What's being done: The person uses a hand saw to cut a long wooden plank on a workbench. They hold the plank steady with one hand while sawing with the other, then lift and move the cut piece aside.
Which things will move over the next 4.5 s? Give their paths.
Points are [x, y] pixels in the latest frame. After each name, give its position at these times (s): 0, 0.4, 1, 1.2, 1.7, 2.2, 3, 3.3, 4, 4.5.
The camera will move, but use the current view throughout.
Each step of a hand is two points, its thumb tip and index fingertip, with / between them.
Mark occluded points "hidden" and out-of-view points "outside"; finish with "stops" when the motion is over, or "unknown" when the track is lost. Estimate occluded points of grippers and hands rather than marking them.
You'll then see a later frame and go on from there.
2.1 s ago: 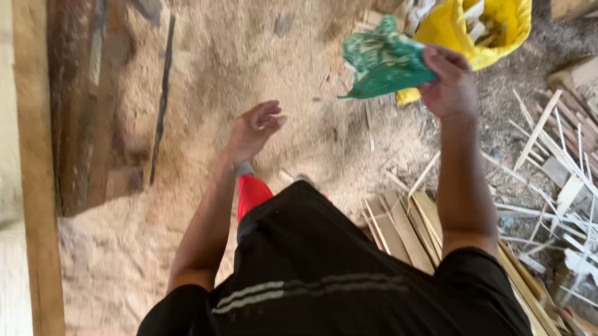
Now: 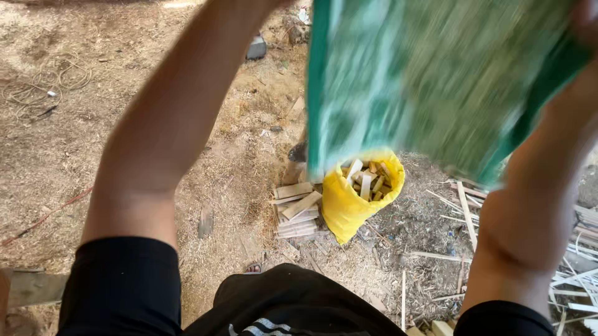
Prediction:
green woven sack: [435, 82] [437, 37] hidden hidden hidden hidden hidden hidden hidden hidden

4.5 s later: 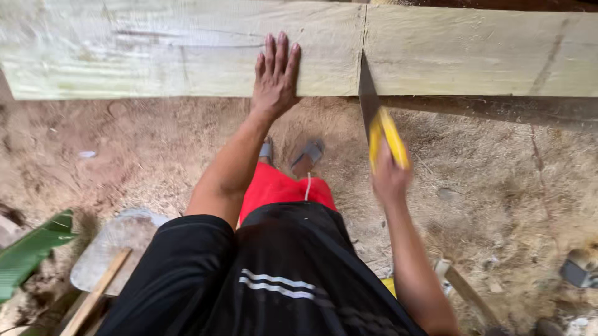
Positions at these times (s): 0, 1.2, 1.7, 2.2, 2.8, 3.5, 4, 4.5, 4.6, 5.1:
hand saw with yellow and black handle: [373, 112] [383, 162] [377, 156] [376, 52] [375, 34] [376, 82] [373, 59] [440, 234] [458, 238] [372, 167]
left hand: [295, 83]/[295, 36] [305, 93]/[297, 42] [307, 96]/[298, 42] [306, 97]/[297, 38] [306, 94]/[296, 37] [306, 92]/[301, 42] [306, 92]/[299, 35] [298, 105]/[289, 58] [291, 110]/[279, 74] [178, 56]/[148, 40]
right hand: [383, 132]/[382, 120] [392, 196]/[391, 182] [382, 187]/[387, 171] [368, 62]/[373, 64] [370, 35]/[369, 45] [365, 88]/[368, 88] [369, 70]/[367, 71] [438, 296]/[429, 289] [448, 279]/[428, 278] [383, 145]/[376, 146]

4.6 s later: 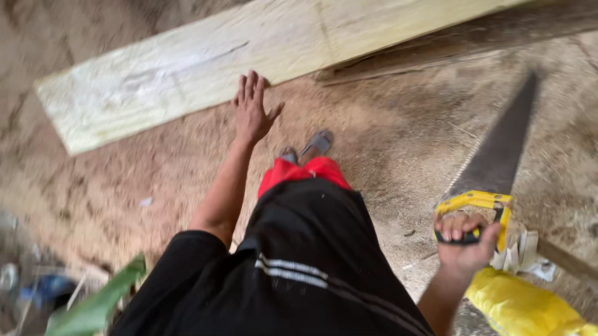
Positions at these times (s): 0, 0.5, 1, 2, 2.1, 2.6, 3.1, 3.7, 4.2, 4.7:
hand saw with yellow and black handle: [491, 173] [381, 135] [292, 106] [267, 91] [267, 93] [285, 134] [289, 102] [289, 92] [297, 75] [325, 106]
long pale wooden plank: [313, 37] [313, 37] [329, 21] [326, 26] [326, 27] [333, 57] [327, 50] [323, 56] [317, 53] [328, 20]
left hand: [280, 102]/[258, 73] [172, 86]/[148, 82] [179, 30]/[177, 42] [181, 14]/[172, 37] [184, 19]/[174, 40] [200, 53]/[190, 77] [200, 48]/[186, 67] [207, 67]/[191, 92] [208, 60]/[194, 83] outside/[249, 7]
right hand: [491, 219]/[467, 225] [384, 109]/[377, 111] [312, 78]/[296, 78] [290, 55]/[277, 50] [293, 61]/[277, 54] [309, 112]/[294, 125] [296, 83]/[285, 95] [286, 75]/[278, 85] [290, 60]/[282, 69] [341, 116]/[331, 115]

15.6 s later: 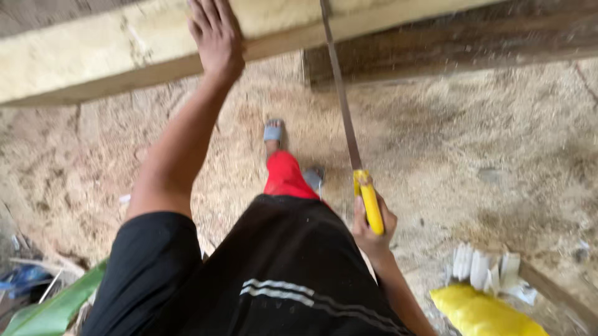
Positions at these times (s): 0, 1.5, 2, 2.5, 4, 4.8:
hand saw with yellow and black handle: [351, 140] outside [327, 47] [351, 142] [335, 30] hidden
right hand: [359, 186]/[365, 168] outside/[317, 1] [329, 81]/[329, 76] [355, 185]/[360, 169] [324, 70]/[324, 62] outside

